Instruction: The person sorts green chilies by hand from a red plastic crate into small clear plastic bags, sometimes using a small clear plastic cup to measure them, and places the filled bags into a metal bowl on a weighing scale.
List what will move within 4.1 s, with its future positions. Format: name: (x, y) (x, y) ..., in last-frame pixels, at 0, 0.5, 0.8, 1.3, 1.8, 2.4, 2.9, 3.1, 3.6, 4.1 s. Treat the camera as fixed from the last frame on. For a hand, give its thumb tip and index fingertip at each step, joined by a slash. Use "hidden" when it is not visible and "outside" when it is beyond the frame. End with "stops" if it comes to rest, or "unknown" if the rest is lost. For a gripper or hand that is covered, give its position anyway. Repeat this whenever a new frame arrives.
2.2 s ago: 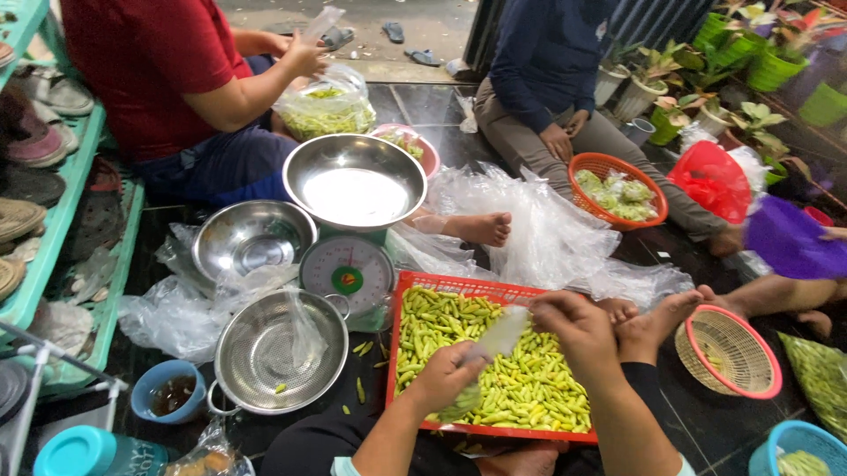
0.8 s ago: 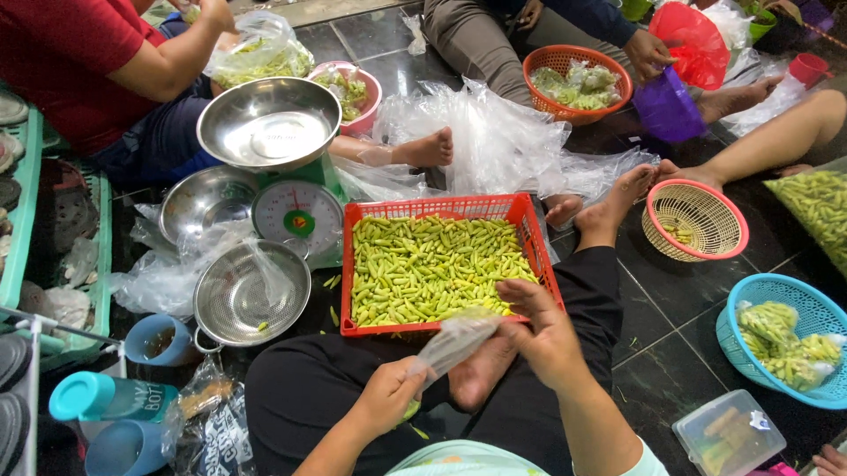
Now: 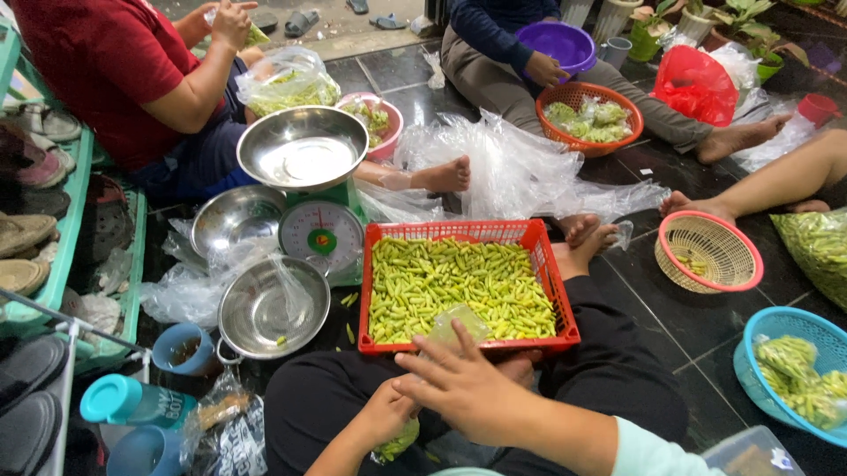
small clear plastic bag of green chilies: (404, 430) (396, 332) (395, 302) (481, 324) (471, 349) (429, 325) (428, 306) (426, 310) (418, 304) (438, 327)
left hand: (421, 387)/(422, 405) (380, 346)/(379, 341) (377, 292)/(381, 280) (453, 310)/(453, 308) (442, 357)/(444, 351) (419, 316)/(421, 315) (422, 325)/(425, 320) (431, 328)/(429, 323) (430, 317)/(431, 314) (433, 314)/(441, 302)
right hand: (440, 403)/(408, 374) (427, 333)/(437, 339) (430, 319)/(420, 330) (472, 309)/(465, 299) (452, 319)/(450, 321) (431, 313)/(432, 304) (426, 326)/(426, 321) (436, 323)/(437, 315) (430, 312)/(431, 310) (438, 305)/(441, 306)

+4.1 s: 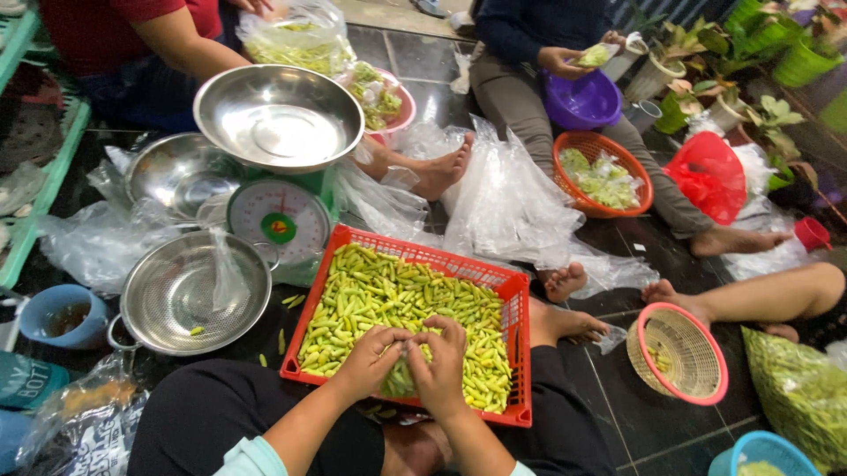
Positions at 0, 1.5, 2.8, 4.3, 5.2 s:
small clear plastic bag: hidden hidden hidden (386, 314) (414, 320)
left hand: (400, 349)/(413, 337) (407, 320)/(406, 295) (404, 309)/(404, 293) (406, 354)/(408, 337) (404, 349)/(411, 326)
right hand: (409, 343)/(412, 345) (506, 239)/(507, 229) (494, 240)/(507, 227) (432, 352)/(428, 345) (428, 342)/(425, 343)

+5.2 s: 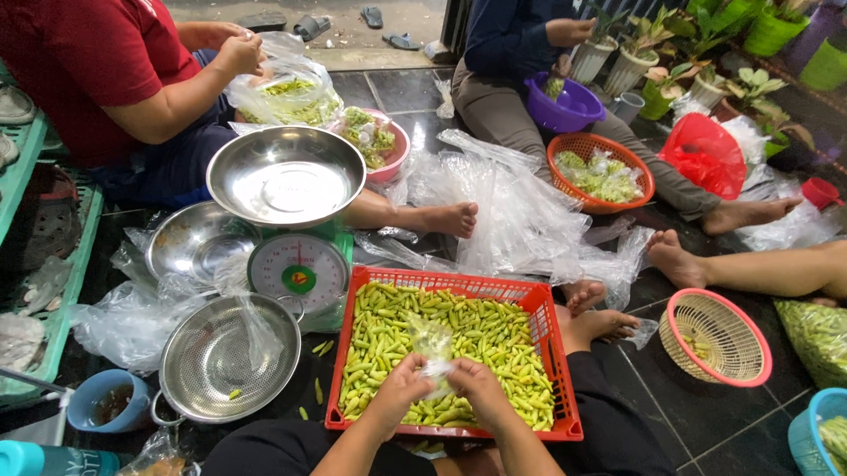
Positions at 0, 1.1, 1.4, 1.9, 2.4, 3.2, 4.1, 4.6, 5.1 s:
small clear plastic bag: (431, 357) (441, 379) (430, 379) (400, 361) (385, 342) (404, 345) (402, 342) (404, 346) (390, 338)
handful of green chilies: hidden hidden hidden hidden hidden hidden (452, 340) (404, 322) hidden
left hand: (427, 388)/(429, 363) (442, 420)/(437, 349) (393, 370)/(403, 345) (407, 369)/(393, 322) (405, 354)/(368, 306) (420, 359)/(390, 309) (419, 359)/(385, 306) (421, 360)/(386, 307) (415, 350)/(370, 301)
right hand: (450, 376)/(446, 378) (453, 396)/(440, 366) (453, 400)/(438, 364) (434, 355)/(418, 351) (411, 400)/(415, 358) (405, 335)/(394, 328) (451, 358)/(443, 344) (409, 334)/(400, 319) (406, 416)/(413, 357)

